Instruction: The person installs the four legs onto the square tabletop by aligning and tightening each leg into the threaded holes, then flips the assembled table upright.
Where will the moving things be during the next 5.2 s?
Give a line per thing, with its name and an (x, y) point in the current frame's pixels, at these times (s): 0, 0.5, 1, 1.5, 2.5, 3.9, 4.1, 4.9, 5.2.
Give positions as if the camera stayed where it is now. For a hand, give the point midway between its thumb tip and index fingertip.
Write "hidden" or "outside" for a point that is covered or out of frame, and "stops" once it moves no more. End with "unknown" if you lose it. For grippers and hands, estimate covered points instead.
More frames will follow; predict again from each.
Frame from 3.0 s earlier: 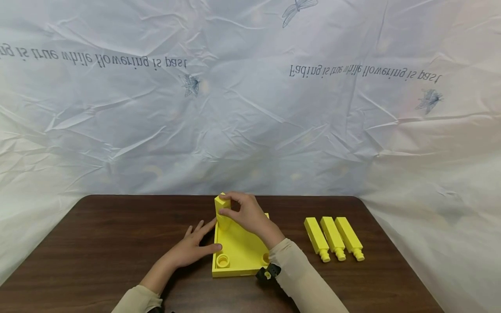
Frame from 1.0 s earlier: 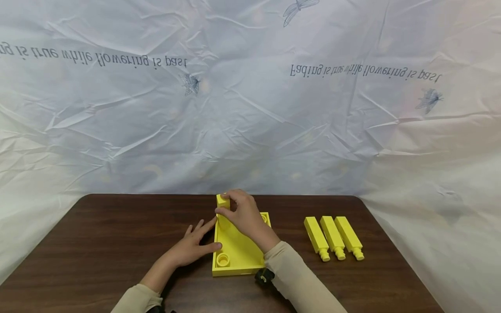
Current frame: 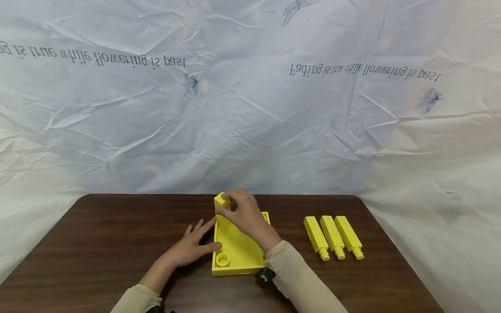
right hand: (218, 207) (218, 206) (219, 207) (220, 208) (219, 206) (219, 206) (220, 206) (271, 178) (290, 187)

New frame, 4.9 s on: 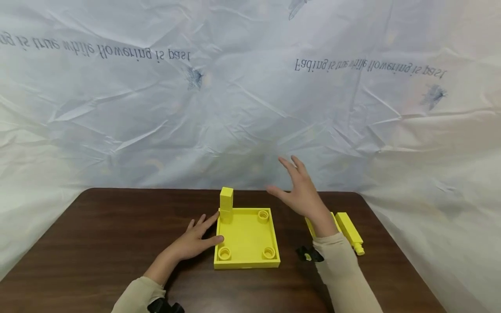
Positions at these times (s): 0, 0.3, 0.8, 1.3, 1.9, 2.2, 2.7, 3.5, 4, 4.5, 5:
yellow square table leg: (316, 232) (316, 232) (316, 232) (316, 232) (316, 232) (316, 232) (316, 232) (315, 235) (307, 229) (299, 225) (292, 225)
right hand: (274, 174) (293, 183) (310, 193) (309, 201) (305, 210) (303, 214) (304, 221) (305, 233) (296, 226) (288, 219) (282, 218)

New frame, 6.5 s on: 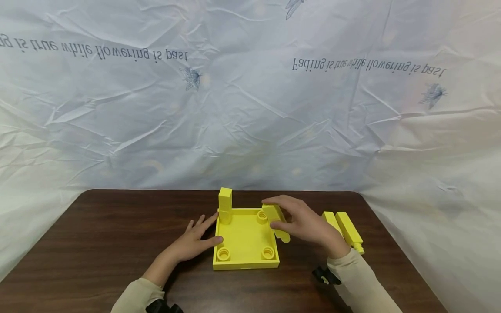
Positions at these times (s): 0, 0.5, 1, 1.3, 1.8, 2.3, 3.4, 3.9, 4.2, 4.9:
yellow square table leg: (277, 223) (269, 221) (266, 216) (265, 218) (262, 219) (257, 222) (233, 233) (229, 237) (228, 237) (225, 240)
right hand: (267, 217) (261, 216) (262, 213) (261, 214) (259, 215) (253, 217) (228, 230) (223, 235) (222, 236) (221, 240)

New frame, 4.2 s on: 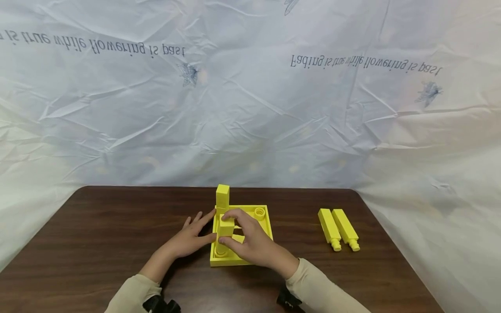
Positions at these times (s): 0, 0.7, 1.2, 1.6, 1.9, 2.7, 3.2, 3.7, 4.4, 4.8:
right hand: (219, 233) (218, 237) (219, 240) stops

